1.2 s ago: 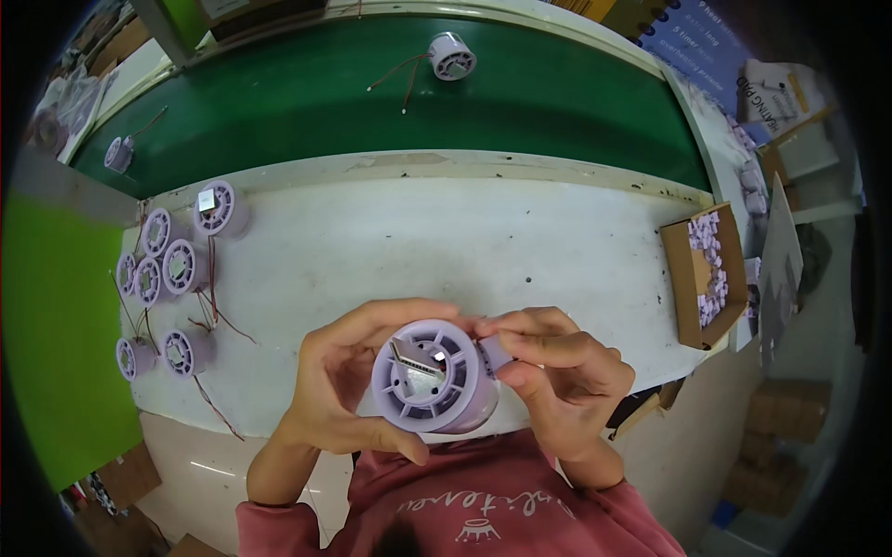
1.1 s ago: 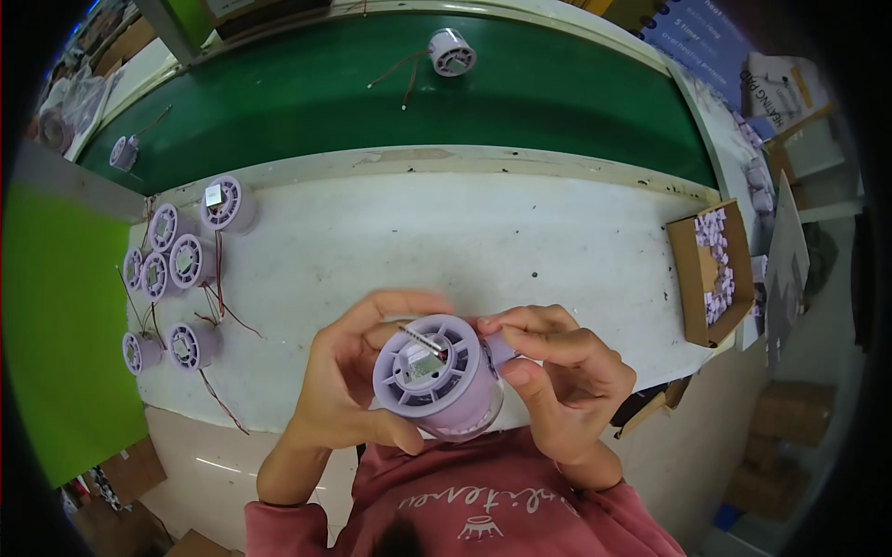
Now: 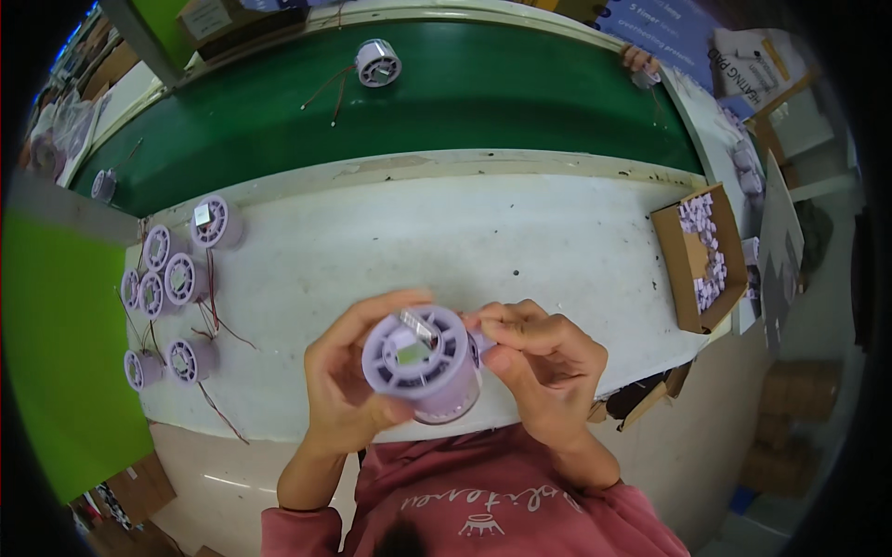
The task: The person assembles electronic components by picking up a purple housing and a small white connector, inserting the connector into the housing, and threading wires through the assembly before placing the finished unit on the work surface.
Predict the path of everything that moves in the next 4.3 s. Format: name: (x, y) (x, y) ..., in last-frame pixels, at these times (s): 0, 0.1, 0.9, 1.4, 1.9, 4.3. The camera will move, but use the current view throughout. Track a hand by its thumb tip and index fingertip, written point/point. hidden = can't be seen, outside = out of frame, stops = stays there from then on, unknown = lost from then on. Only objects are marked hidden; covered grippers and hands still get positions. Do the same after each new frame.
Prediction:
purple cylindrical housing with wires: (422, 362) (393, 350) (372, 346) hidden hidden (374, 352)
small lilac connector: (481, 340) (453, 342) hidden hidden hidden hidden
left hand: (406, 416)/(396, 273) (380, 376)/(366, 265) (403, 356)/(376, 307) (406, 378)/(412, 340) (419, 392)/(427, 353) (371, 394)/(366, 380)
right hand: (471, 365)/(479, 336) (453, 357)/(453, 328) (373, 383)/(364, 344) (326, 370)/(336, 329) (351, 383)/(357, 327) (373, 324)/(379, 331)

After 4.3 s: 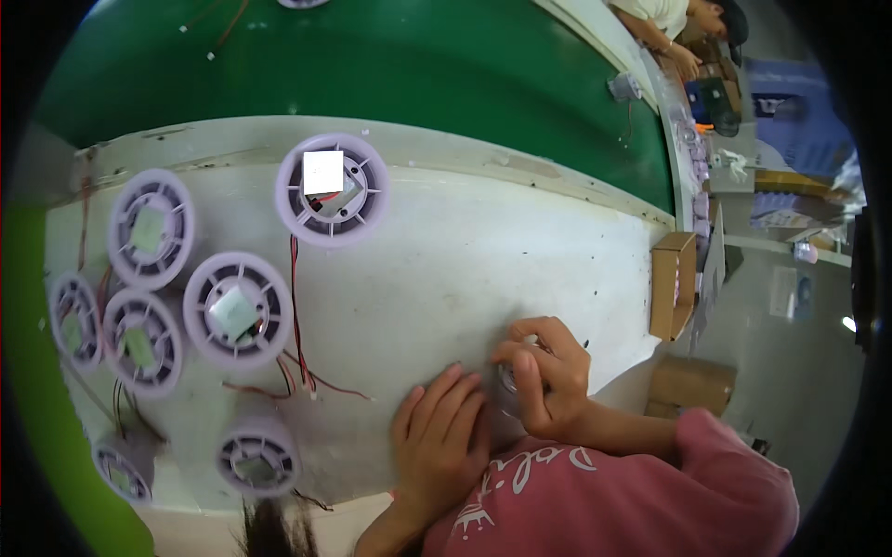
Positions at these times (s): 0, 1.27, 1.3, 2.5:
purple cylindrical housing with wires: (520, 373) (550, 280) (558, 281) (692, 383)
left hand: (478, 410)/(482, 398) (510, 356)/(519, 329) (515, 356)/(522, 329) (657, 424)/(668, 392)
right hand: (530, 348)/(508, 348) (546, 241)/(529, 258) (558, 230)/(534, 252) (744, 265)/(678, 334)

